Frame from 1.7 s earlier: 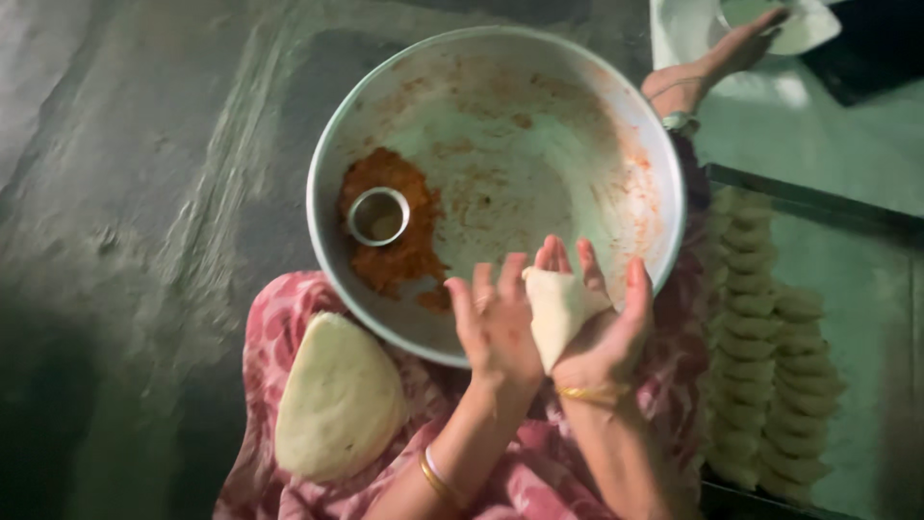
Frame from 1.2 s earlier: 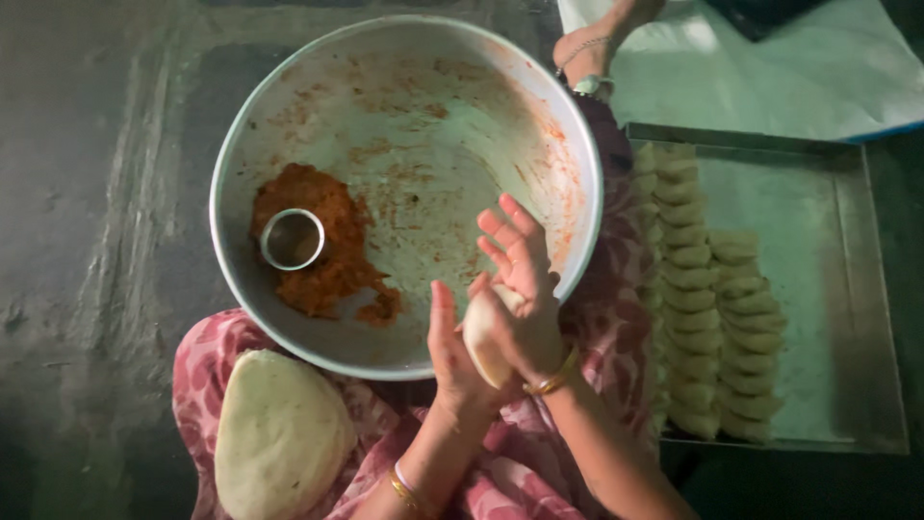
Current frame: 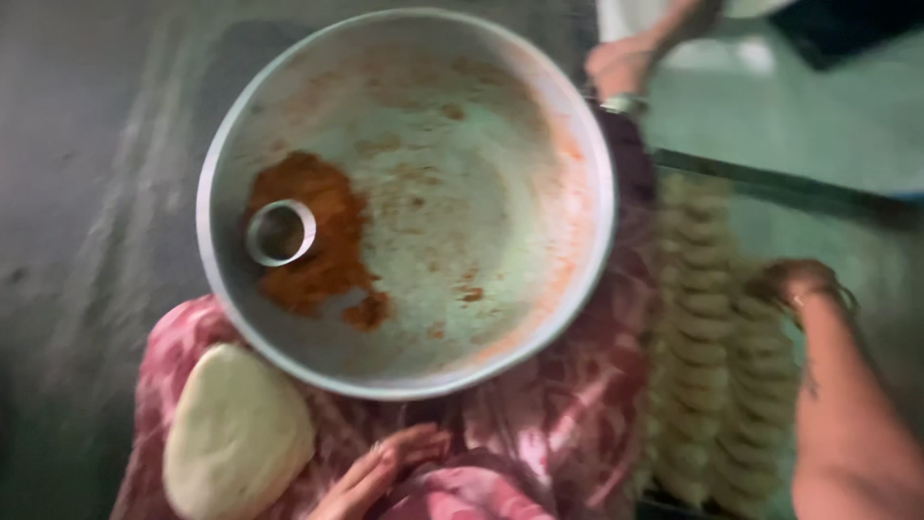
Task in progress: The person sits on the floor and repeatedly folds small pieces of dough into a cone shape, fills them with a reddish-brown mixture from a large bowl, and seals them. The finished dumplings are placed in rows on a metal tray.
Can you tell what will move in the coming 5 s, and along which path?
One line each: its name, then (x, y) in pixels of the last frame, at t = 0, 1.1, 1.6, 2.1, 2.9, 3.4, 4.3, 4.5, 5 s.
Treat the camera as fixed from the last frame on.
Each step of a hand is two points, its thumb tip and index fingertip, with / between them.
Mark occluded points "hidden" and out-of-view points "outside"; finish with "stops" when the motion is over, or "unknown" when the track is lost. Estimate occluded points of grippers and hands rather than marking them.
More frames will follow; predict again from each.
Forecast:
pale dough dumpling: (754, 280) hidden hidden hidden hidden (699, 302) stops
pale dough wrapper: (235, 433) (217, 446) (191, 471) (128, 365) (210, 350) (249, 406) (306, 398) (325, 389) (294, 371)
left hand: (402, 453)/(428, 429) (168, 377)/(191, 360) outside/(9, 394) outside/(59, 303) (104, 312)/(183, 273) (146, 351)/(242, 318) (205, 401)/(267, 348) (218, 374)/(281, 334) (170, 353)/(228, 304)
right hand: (760, 234)/(780, 228) (264, 359)/(266, 335) outside/(86, 492) (160, 276)/(159, 259) (149, 314)/(145, 294) (209, 394)/(229, 326) (299, 402)/(284, 380) (305, 348)/(307, 330) (282, 399)/(279, 388)

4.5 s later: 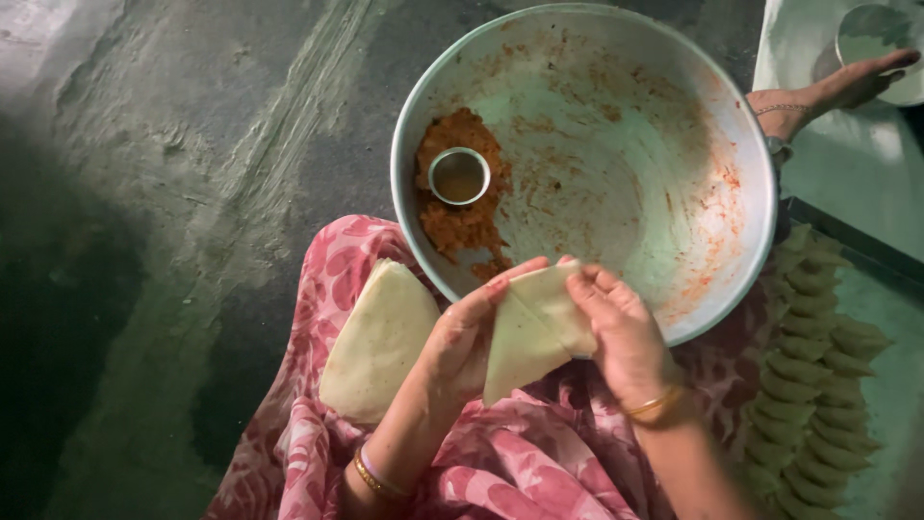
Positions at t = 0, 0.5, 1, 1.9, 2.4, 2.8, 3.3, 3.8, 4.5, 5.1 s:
pale dough wrapper: (534, 326) (509, 302) (501, 251) (374, 230) (383, 237) (399, 238) (477, 283) (520, 329) (414, 263) (393, 250)
left hand: (499, 284)/(539, 265) (481, 253)/(508, 226) (483, 295)/(494, 246) (412, 248)/(359, 204) (420, 254)/(352, 205) (441, 266)/(359, 205) (519, 324)/(456, 243) (520, 378)/(529, 290) (421, 260)/(419, 231) (425, 267)/(394, 224)
right hand: (575, 281)/(559, 267) (533, 321)/(522, 312) (512, 284)/(485, 261) (481, 260)/(467, 230) (475, 250)/(485, 214) (496, 309)/(487, 299) (516, 368)/(500, 286) (510, 397)/(511, 366) (524, 168)/(518, 152) (505, 263)/(482, 239)

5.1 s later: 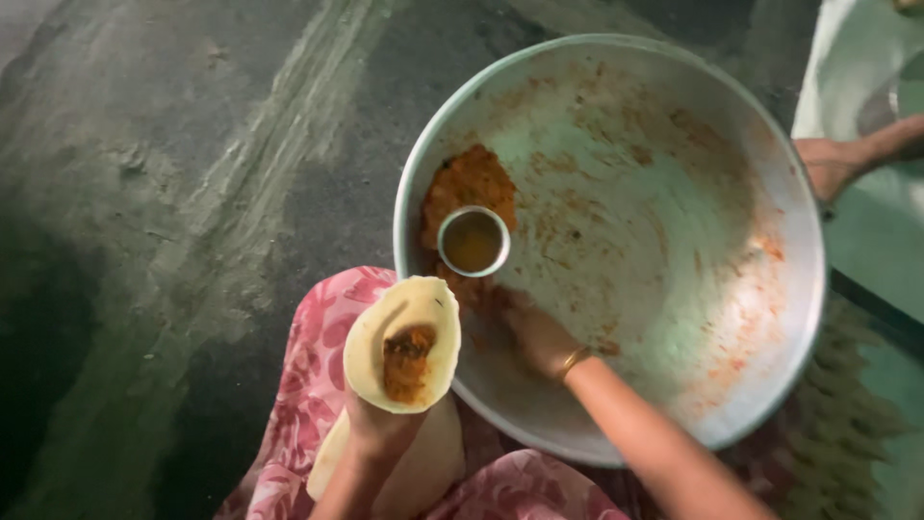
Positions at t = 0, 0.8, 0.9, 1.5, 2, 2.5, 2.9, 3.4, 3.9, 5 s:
pale dough wrapper: (403, 345) (420, 421) (430, 417) (520, 461) (503, 425) (406, 340) (413, 329) (427, 332) (556, 419) (704, 454)
left hand: (439, 365)/(406, 315) (459, 435)/(417, 374) (465, 441)/(426, 374) (547, 502)/(509, 381) (536, 486)/(534, 408) (449, 369)/(422, 310) (450, 366)/(430, 300) (473, 382)/(463, 299) (561, 459)/(506, 304) (669, 369)/(735, 366)
right hand: (517, 327)/(493, 297) (484, 357)/(481, 341) (500, 376)/(493, 364) outside/(524, 504) outside (469, 242)/(450, 240) (444, 249)/(431, 239) (517, 393)/(469, 350) outside/(514, 476) (835, 479)/(866, 406)

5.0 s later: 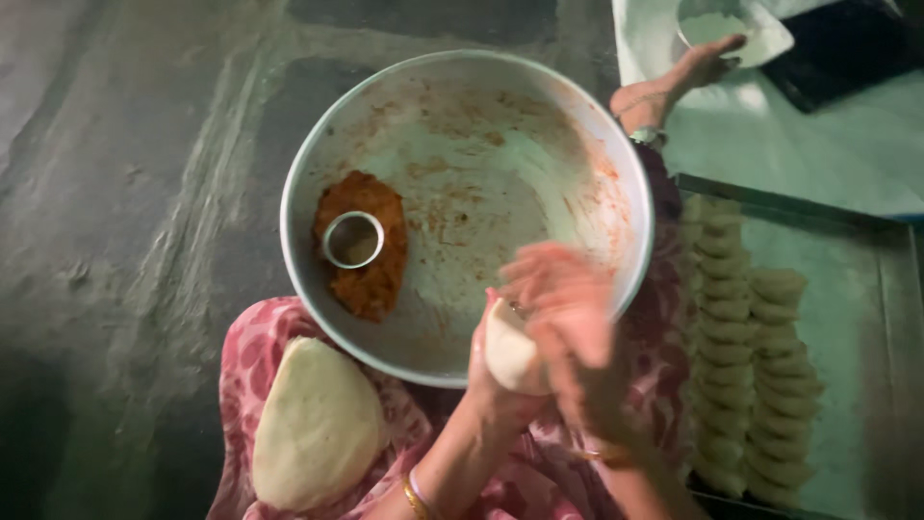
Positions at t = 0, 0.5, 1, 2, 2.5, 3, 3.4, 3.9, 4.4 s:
pale dough wrapper: (513, 348) (529, 337) (530, 360) (793, 273) (776, 279) stops
pale dough wrapper: (315, 426) (315, 426) (315, 426) (315, 426) (315, 426) (315, 426) (308, 449) (244, 509) (262, 421)
left hand: (483, 293)/(535, 273) (467, 301)/(527, 275) (483, 310)/(553, 301) (316, 331)/(298, 302) (318, 386)/(333, 351) (302, 388)/(319, 364) (276, 389)/(285, 380) (77, 456)/(126, 410) (113, 424)/(194, 368)
right hand: (529, 311)/(550, 254) (641, 308)/(623, 266) (650, 273)/(593, 258) (783, 284)/(786, 269) (741, 219)/(744, 225) (529, 231)/(516, 237) (319, 375)/(319, 371) outside (310, 302)/(309, 284)

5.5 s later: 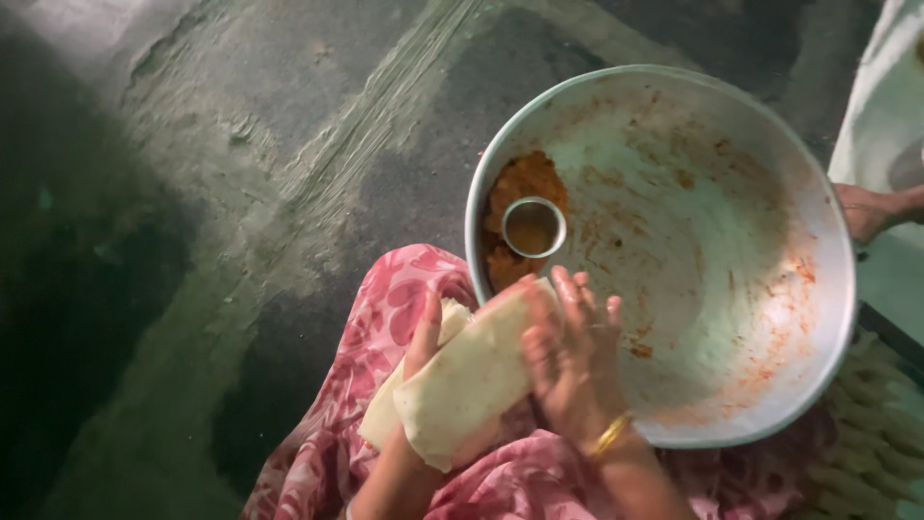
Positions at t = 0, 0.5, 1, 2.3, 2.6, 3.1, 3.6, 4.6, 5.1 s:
pale dough wrapper: (469, 373) (507, 390) (529, 409) (540, 338) (505, 354) (419, 326) (444, 318) (571, 381) (552, 380)
left hand: (424, 297)/(524, 289) (444, 340)/(530, 340) (498, 356)/(564, 351) (549, 417)/(561, 339) (528, 392)/(512, 344) (454, 358)/(425, 307) (474, 355)/(449, 305) (600, 444)/(577, 332) (586, 424)/(571, 372)
right hand: (530, 336)/(535, 283) (419, 487)/(407, 432) (594, 460)/(570, 442) (564, 406)/(554, 386) (573, 438)/(544, 409) (518, 311)/(497, 278) (537, 332)/(535, 324) (582, 500)/(571, 436) (585, 451)/(558, 403)

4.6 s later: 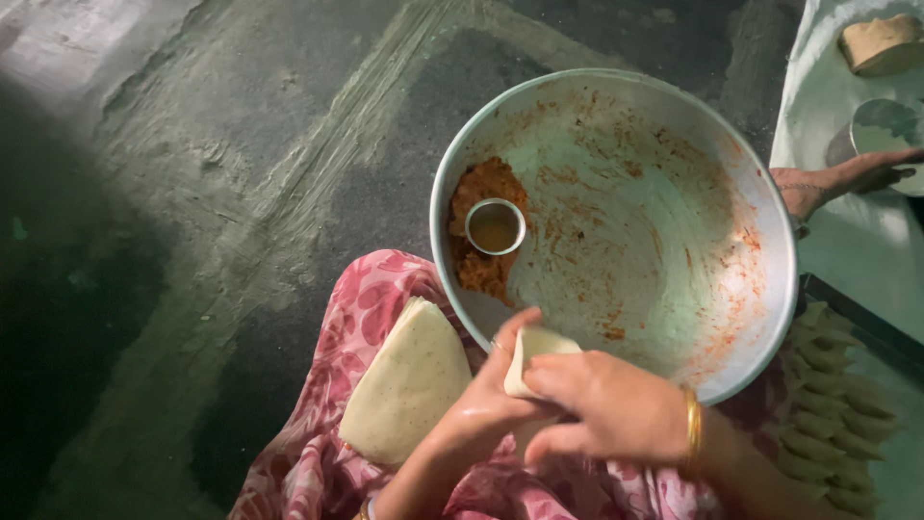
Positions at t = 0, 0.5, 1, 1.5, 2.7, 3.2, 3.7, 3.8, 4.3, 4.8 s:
pale dough wrapper: (537, 361) (518, 358) (487, 348) (479, 341) (443, 312) (465, 295) (486, 376) (504, 405) (537, 389) (539, 437)
left hand: (556, 408)/(534, 310) (545, 393)/(529, 345) (521, 376)/(510, 332) (502, 377)/(483, 307) (463, 350)/(446, 291) (489, 354)/(487, 290) (511, 399)/(502, 328) (525, 414)/(523, 341) (551, 432)/(514, 306) (480, 324)/(558, 274)
right hand: (539, 459)/(530, 404) (530, 404)/(504, 362) (569, 344)/(554, 324) (509, 344)/(507, 304) (483, 240)/(479, 240) (449, 356)/(426, 326) (572, 355)/(518, 328) (555, 394)/(491, 359) (576, 354)/(549, 326) (569, 414)/(558, 393)

